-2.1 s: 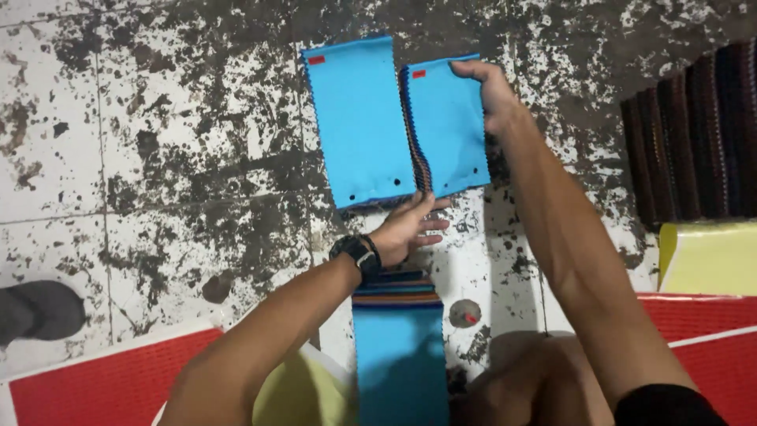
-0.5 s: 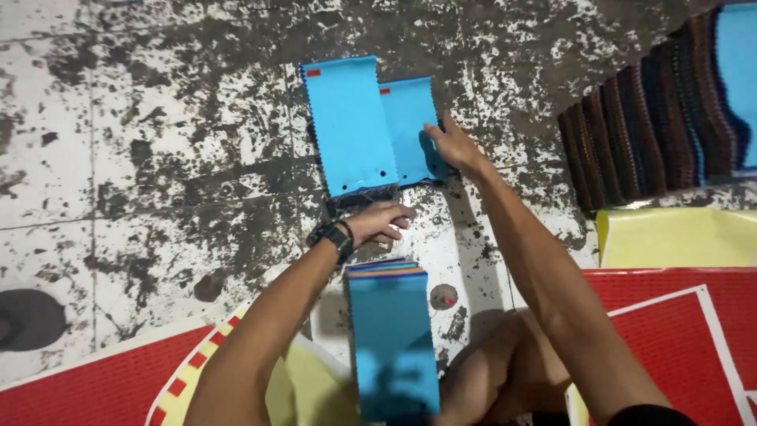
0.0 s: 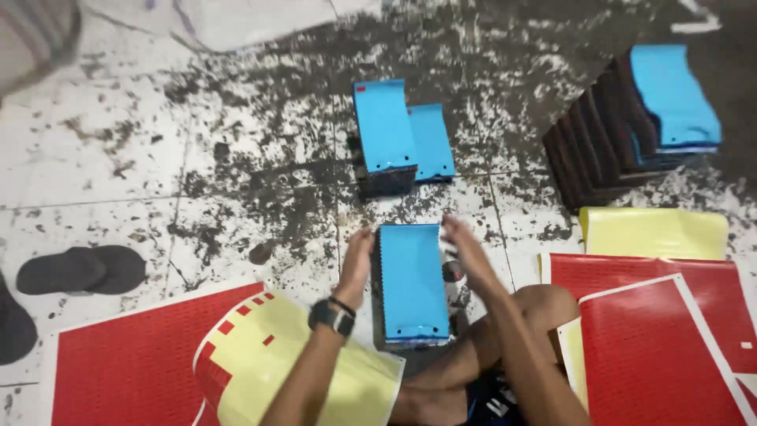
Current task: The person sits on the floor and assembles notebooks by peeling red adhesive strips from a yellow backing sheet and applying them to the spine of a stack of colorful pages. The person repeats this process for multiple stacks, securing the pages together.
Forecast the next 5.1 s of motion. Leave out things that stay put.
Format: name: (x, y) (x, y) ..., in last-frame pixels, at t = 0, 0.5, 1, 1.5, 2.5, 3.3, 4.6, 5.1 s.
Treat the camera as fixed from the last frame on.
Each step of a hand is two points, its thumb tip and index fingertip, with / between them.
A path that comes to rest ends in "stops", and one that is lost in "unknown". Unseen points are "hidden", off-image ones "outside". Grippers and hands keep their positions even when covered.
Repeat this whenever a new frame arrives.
red sticker sheet with exposed yellow band: (656, 361) (656, 361) (656, 361) (612, 373) (541, 313) (547, 314) (545, 318) (548, 320)
left hand: (370, 237)/(370, 231) (388, 259)/(366, 248) (416, 272)/(418, 271) (557, 353)/(553, 319) (555, 423)/(570, 414) outside/(578, 416) outside/(577, 415) (575, 421)/(565, 384)
right hand: (445, 219)/(444, 214) (410, 247)/(427, 223) (497, 282)/(500, 272) (607, 424)/(605, 406) outside outside outside outside

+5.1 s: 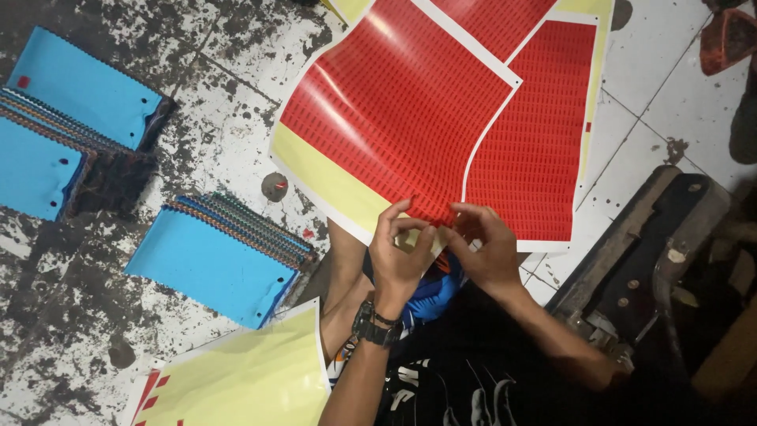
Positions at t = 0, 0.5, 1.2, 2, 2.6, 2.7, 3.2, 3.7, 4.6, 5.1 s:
red sticker sheet with exposed yellow band: (390, 124) (393, 125) (392, 122) (396, 121) (404, 117) (404, 120) (400, 122) (399, 122) (404, 119) (404, 119)
left hand: (431, 226)/(409, 200) (423, 235)/(410, 199) (414, 219)/(396, 195) (427, 226)/(387, 199) (414, 205)/(382, 177) (380, 212)/(341, 184) (408, 212)/(376, 174) (406, 218)/(378, 174) (285, 242)/(273, 203) (163, 307)/(191, 266)
right hand: (447, 231)/(455, 204) (436, 231)/(437, 228) (429, 225)/(436, 204) (430, 227)/(436, 201) (422, 224)/(428, 218) (424, 239)/(428, 235) (420, 212)/(427, 197) (417, 213)/(424, 209) (357, 285)/(360, 271) (246, 239)/(232, 220)

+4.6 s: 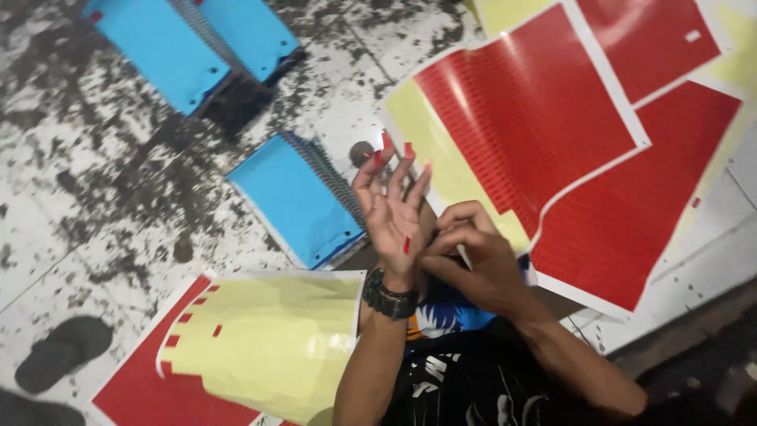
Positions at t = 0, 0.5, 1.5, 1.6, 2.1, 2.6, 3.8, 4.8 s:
small red adhesive strip: hidden hidden (233, 196) (235, 194) (243, 180) (242, 179) hidden hidden
left hand: (378, 197)/(376, 161) (265, 212)/(295, 188) (245, 207)/(243, 201) (248, 203)/(246, 198) (257, 197)/(249, 190) (252, 204)/(245, 185) (248, 203)/(221, 176) (255, 202)/(247, 186)
right hand: (423, 262)/(432, 249) (344, 183)/(339, 163) (254, 185)/(251, 182) (253, 185)/(250, 184) (260, 174)/(259, 171) (272, 152)/(257, 143) (266, 185)/(267, 182) (267, 170)/(271, 164)

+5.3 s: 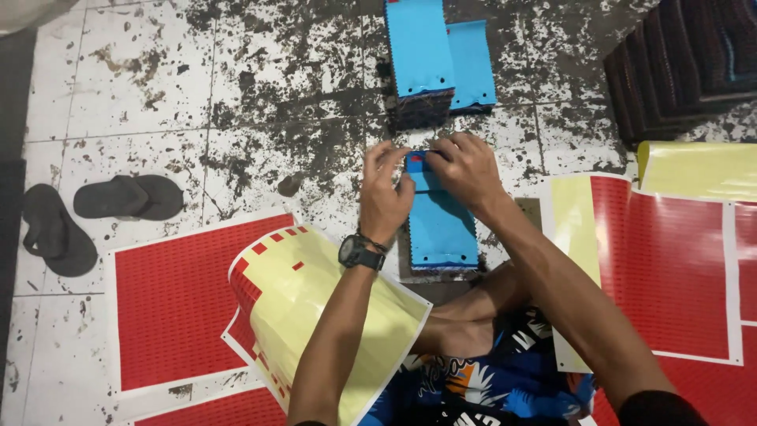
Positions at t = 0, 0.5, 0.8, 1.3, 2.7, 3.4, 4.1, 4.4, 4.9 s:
left hand: (401, 176)/(408, 149) (402, 178)/(401, 138) (406, 173)/(406, 136) (410, 178)/(408, 174) (392, 171)/(393, 135) (398, 173)/(400, 146) (412, 179)/(412, 174) (413, 183)/(414, 165) (411, 182)/(410, 161)
right hand: (429, 151)/(431, 157) (428, 168)/(424, 167) (428, 172)/(428, 172) (430, 164)/(431, 167) (430, 177)/(426, 173) (421, 171)/(422, 172) (426, 162)/(426, 163) (425, 167)/(426, 168) (431, 156)/(433, 156)

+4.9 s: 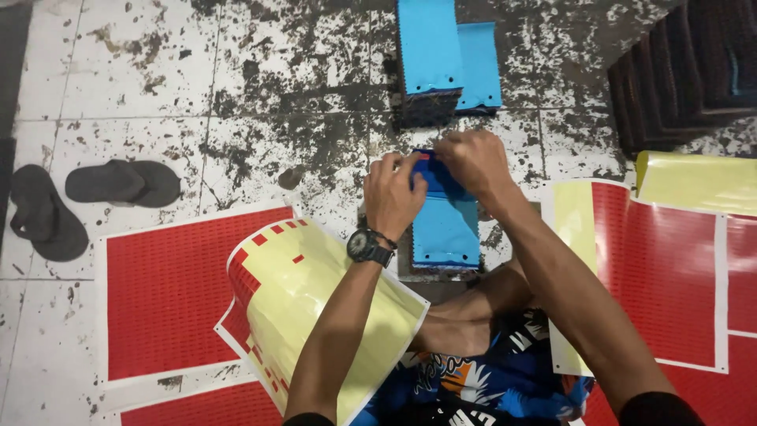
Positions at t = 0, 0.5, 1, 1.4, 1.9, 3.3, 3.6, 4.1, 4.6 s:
small red adhesive strip: hidden (398, 186) (423, 180) (425, 157) hidden hidden hidden hidden hidden
small red adhesive strip: hidden hidden hidden hidden hidden (424, 178) (428, 157) stops
left hand: (416, 177)/(416, 155) (403, 140)/(409, 122) (412, 138)/(413, 128) (417, 174)/(417, 172) (417, 178)/(421, 161) (402, 131)/(412, 122) (419, 172)/(416, 165) (420, 176)/(423, 165) (418, 175)/(424, 161)
right hand: (437, 152)/(438, 152) (430, 190)/(422, 181) (430, 182)/(427, 182) (431, 159)/(431, 160) (430, 159)/(432, 162) (435, 181)/(430, 180) (434, 160)/(434, 163) (431, 166)/(433, 168) (441, 154)/(446, 161)

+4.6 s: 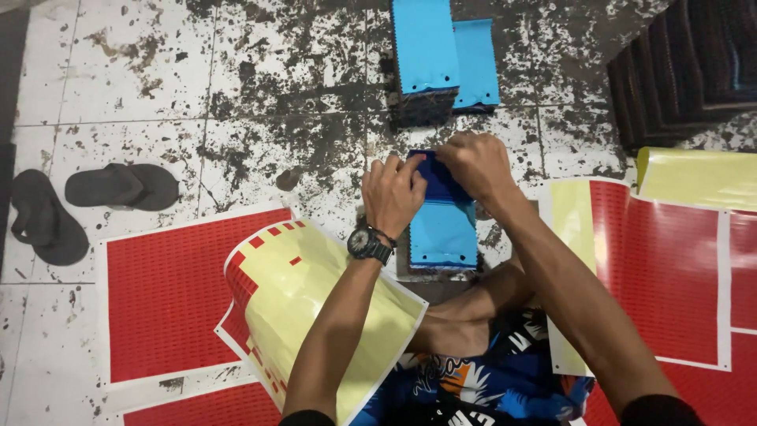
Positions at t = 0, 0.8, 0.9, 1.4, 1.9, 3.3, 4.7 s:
red sticker sheet with exposed yellow band: (639, 276) (639, 276) (639, 276) (639, 276) (639, 276) (635, 270) (620, 271)
small red adhesive strip: hidden hidden hidden hidden hidden (606, 328) (594, 293)
left hand: (415, 174)/(420, 159) (412, 161)/(427, 168) (414, 160)/(426, 167) (416, 154)/(427, 170) (416, 163)/(428, 170) (595, 347)/(610, 325) (580, 332)/(596, 287)
right hand: (437, 153)/(443, 160) (448, 214)/(425, 171) (446, 205)/(425, 170) (452, 222)/(443, 217) (434, 295)/(434, 265) (593, 337)/(606, 331) (588, 322)/(603, 322)

